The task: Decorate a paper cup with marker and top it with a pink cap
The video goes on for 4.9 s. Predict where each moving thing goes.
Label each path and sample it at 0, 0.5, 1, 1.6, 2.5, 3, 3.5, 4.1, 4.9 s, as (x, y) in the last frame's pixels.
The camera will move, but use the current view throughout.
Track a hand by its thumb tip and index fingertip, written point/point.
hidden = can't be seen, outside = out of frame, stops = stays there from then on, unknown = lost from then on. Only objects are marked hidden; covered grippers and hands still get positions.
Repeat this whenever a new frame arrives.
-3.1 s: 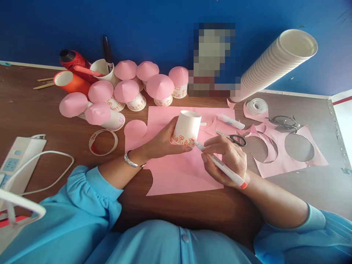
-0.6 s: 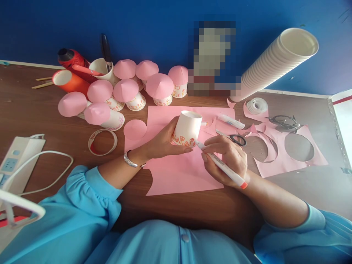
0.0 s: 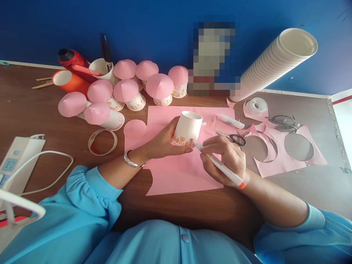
white marker with red end: (220, 165) (219, 165) (219, 166) (218, 166) (221, 166) (220, 166) (229, 143) (215, 141) (222, 166)
left hand: (195, 150)/(192, 122) (194, 150)/(193, 121) (195, 150)/(193, 121) (195, 150)/(192, 121) (196, 149)/(194, 119) (196, 149)/(194, 120) (189, 145)/(194, 118) (197, 158)/(198, 127) (194, 149)/(194, 116)
right hand: (203, 151)/(201, 154) (203, 151)/(202, 154) (202, 153)/(201, 154) (202, 153)/(201, 155) (205, 153)/(203, 155) (204, 153)/(202, 155) (202, 146)/(211, 132) (190, 151)/(201, 127) (205, 157)/(205, 156)

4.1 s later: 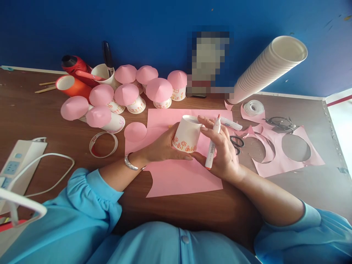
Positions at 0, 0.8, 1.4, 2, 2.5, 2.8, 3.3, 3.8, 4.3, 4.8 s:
white marker with red end: (213, 142) (220, 167) (218, 167) stops
left hand: (196, 159)/(196, 129) (193, 150)/(193, 118) (195, 151)/(194, 127) (195, 150)/(195, 125) (195, 150)/(194, 126) (195, 151)/(195, 125) (195, 151)/(197, 126) (196, 151)/(198, 124) (196, 151)/(198, 125) (195, 151)/(194, 127)
right hand: (189, 153)/(199, 129) (203, 158)/(203, 157) (203, 157)/(201, 156) stops

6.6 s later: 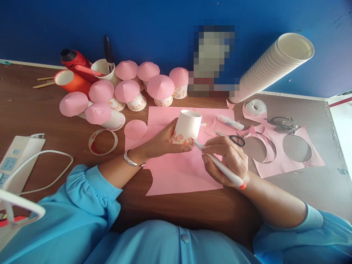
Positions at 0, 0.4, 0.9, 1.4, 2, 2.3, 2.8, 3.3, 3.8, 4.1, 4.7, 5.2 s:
white marker with red end: (220, 165) (220, 166) (219, 166) (225, 135) (217, 135) (232, 166) (220, 170) (217, 169) stops
right hand: (204, 153)/(202, 152) (205, 153)/(201, 153) (204, 154)/(199, 152) (192, 156)/(212, 123) (192, 149)/(205, 123) (215, 161)/(205, 143) (202, 156)/(204, 158) (201, 155)/(200, 156) stops

